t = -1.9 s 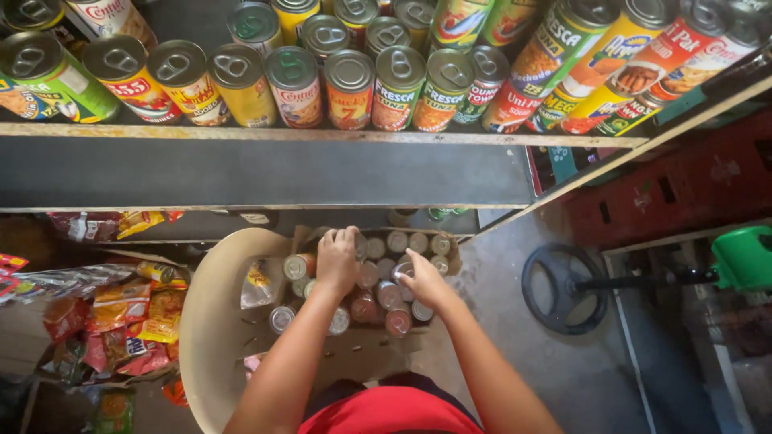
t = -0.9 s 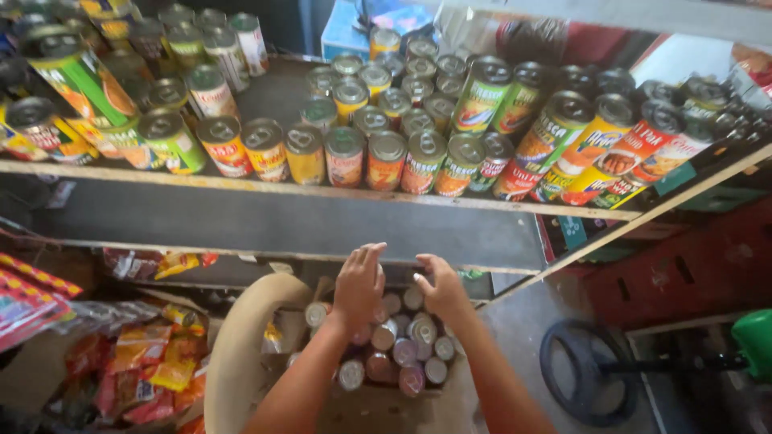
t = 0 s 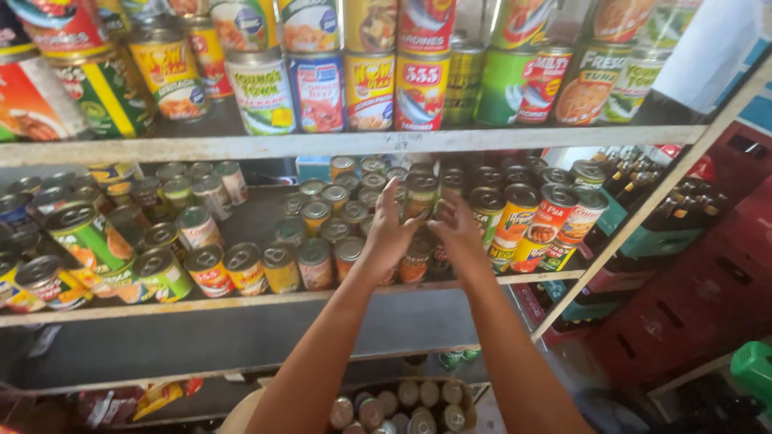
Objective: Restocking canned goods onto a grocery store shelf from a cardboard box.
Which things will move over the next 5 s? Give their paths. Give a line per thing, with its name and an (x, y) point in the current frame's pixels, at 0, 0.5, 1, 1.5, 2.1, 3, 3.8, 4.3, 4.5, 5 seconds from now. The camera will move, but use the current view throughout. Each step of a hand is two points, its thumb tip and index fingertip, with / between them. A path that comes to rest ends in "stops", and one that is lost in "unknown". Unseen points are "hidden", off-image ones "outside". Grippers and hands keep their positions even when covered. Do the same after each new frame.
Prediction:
light green Fresca can: (420, 197) (420, 198) (429, 206) (429, 307) (409, 374) (385, 412) hidden hidden hidden hidden
left hand: (417, 220)/(394, 177) (425, 216)/(404, 184) (414, 238)/(410, 193) (429, 339)/(407, 288) (395, 432)/(390, 392) outside/(362, 413) outside/(340, 394) (158, 409)/(128, 369) (84, 393)/(45, 357) (84, 293)/(58, 253)
right hand: (433, 223)/(444, 191) (425, 221)/(436, 190) (430, 228)/(445, 198) (420, 315)/(428, 278) (403, 385)/(407, 354) (387, 427)/(382, 388) (365, 408)/(367, 373) (256, 383)/(247, 364) (204, 357)/(199, 334) (135, 272)/(151, 230)

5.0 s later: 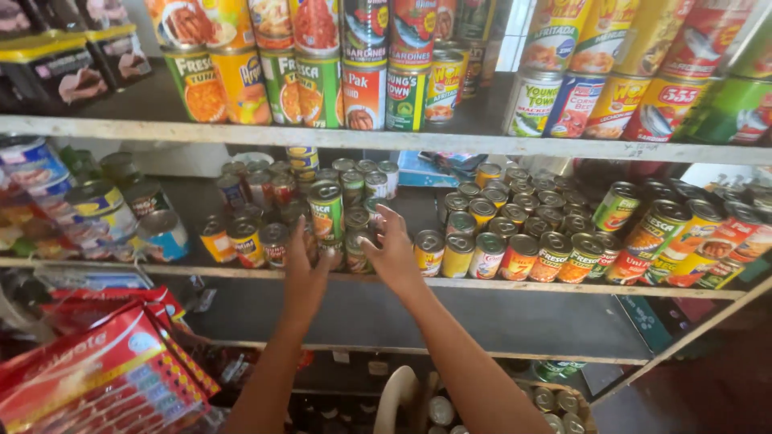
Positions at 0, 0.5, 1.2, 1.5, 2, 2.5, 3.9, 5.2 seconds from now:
green and orange Fresca tuna can: (326, 211) (324, 208) (319, 212) (319, 220) (385, 246) (481, 301) (565, 390) hidden
left hand: (328, 253)/(305, 219) (333, 233)/(310, 203) (331, 238)/(313, 210) (331, 236)/(315, 214) (378, 260)/(364, 230) (480, 323)/(458, 292) outside/(525, 409) (604, 328)/(609, 302)
right hand: (363, 240)/(378, 206) (341, 228)/(362, 194) (316, 232)/(336, 192) (315, 239)/(330, 200) (379, 264)/(392, 220) (481, 321)/(486, 280) (560, 403)/(569, 372) (641, 324)/(643, 303)

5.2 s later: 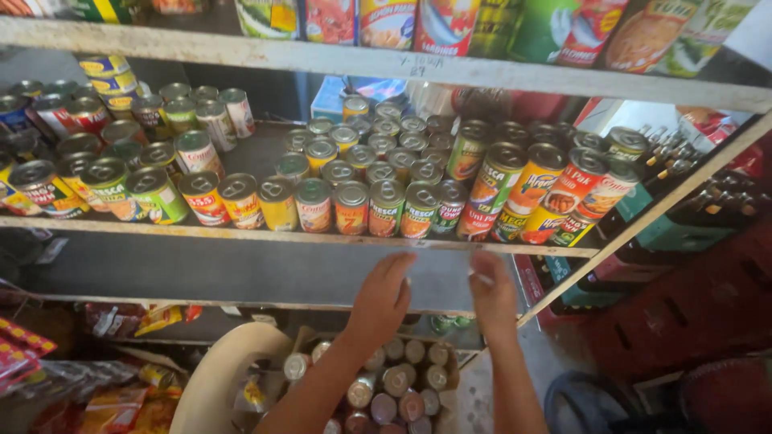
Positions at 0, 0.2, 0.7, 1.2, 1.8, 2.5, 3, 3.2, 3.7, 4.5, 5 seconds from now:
green Fresca tuna can: (495, 177) (495, 177) (494, 174) (491, 171) (499, 184) (474, 231) (476, 280) (473, 298) (444, 328) (395, 353) hidden
left hand: (403, 284)/(412, 257) (438, 242)/(445, 209) (480, 196)/(471, 157) (495, 193)/(478, 155) (502, 205)/(486, 173) (475, 255)/(463, 212) (461, 303)/(458, 264) (455, 316)/(457, 280) (394, 366)/(403, 345) (372, 356)/(380, 332) (375, 354)/(382, 324)
right hand: (469, 278)/(475, 257) (497, 257)/(509, 227) (498, 218)/(524, 181) (494, 214)/(518, 175) (497, 230)/(537, 183) (483, 263)/(507, 222) (459, 296)/(487, 257) (461, 312)/(481, 278) (436, 337)/(451, 309) (386, 364)/(397, 334) (383, 357)/(398, 322)

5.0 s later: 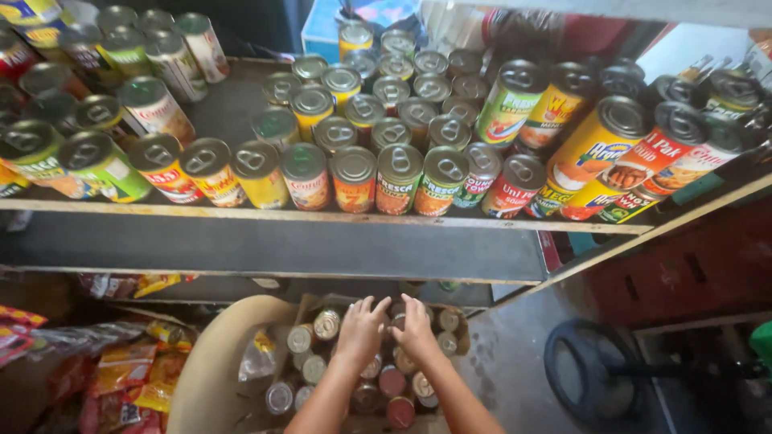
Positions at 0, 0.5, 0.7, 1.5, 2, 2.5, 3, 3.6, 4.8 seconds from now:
yellow-orange Argentina can: (597, 142) (597, 142) (597, 142) (597, 148) (613, 183) (554, 251) (509, 273) (458, 314) (425, 340)
left hand: (381, 329)/(389, 298) (483, 229)/(496, 197) (559, 191)/(574, 136) (589, 175)/(577, 120) (596, 211)/(600, 141) (530, 269)/(540, 223) (487, 301)/(485, 258) (421, 348)/(426, 318) (383, 387)/(390, 341)
right hand: (389, 329)/(406, 293) (532, 248)/(554, 219) (599, 210)/(676, 162) (583, 209)/(637, 152) (594, 225)/(656, 182) (531, 271)/(584, 226) (502, 288)/(529, 254) (455, 325)/(467, 296) (430, 353)/(443, 328)

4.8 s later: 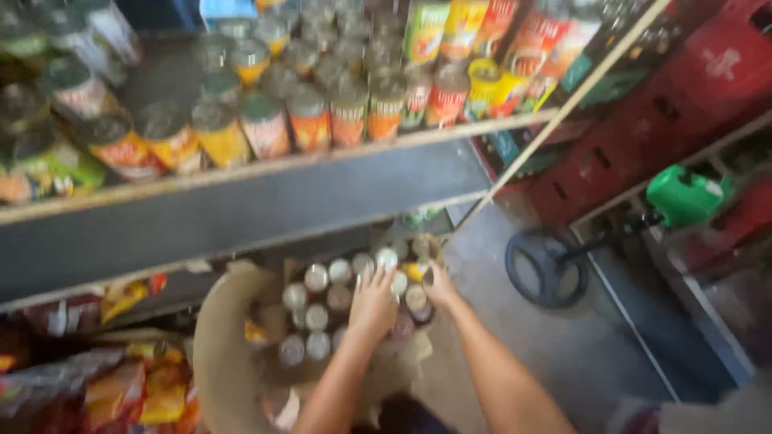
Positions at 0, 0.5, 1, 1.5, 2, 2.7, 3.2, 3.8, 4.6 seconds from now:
yellow-orange Argentina can: (416, 272) (439, 251) (414, 263) hidden hidden (432, 287) (424, 264) hidden hidden
left hand: (393, 307)/(391, 267) (404, 294)/(402, 259) (416, 287)/(401, 258) (458, 192)/(451, 171) (529, 133)/(521, 109) (436, 311)/(422, 278) (412, 298)/(411, 279) (413, 281)/(414, 255) (530, 115)/(532, 66)
right hand: (423, 281)/(430, 258) (428, 268)/(436, 247) (411, 275)/(415, 246) (463, 199)/(462, 183) (534, 145)/(532, 140) (430, 305)/(442, 278) (426, 275)/(422, 248) (423, 273)/(423, 231) (556, 128)/(584, 88)

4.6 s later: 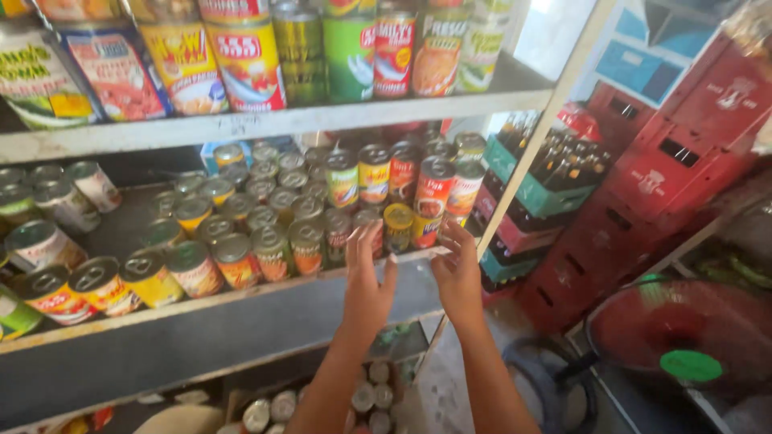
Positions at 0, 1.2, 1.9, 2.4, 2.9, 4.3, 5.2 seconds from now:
yellow-orange Argentina can: hidden hidden hidden hidden hidden (360, 411) (376, 425)
red Uni Pak squid can: (433, 188) (437, 188) (380, 276) (340, 331) (353, 361) (356, 387) (356, 387)
left hand: (390, 257)/(379, 221) (451, 202)/(426, 172) (384, 296)/(358, 266) (341, 351)/(317, 331) (342, 419)/(338, 387) (340, 426)/(317, 391) outside/(317, 399)
right hand: (434, 259)/(449, 226) (448, 229)/(461, 188) (372, 295)/(392, 251) (333, 347)/(341, 315) (348, 375)/(354, 342) (360, 425)/(367, 393) (379, 433)/(384, 418)

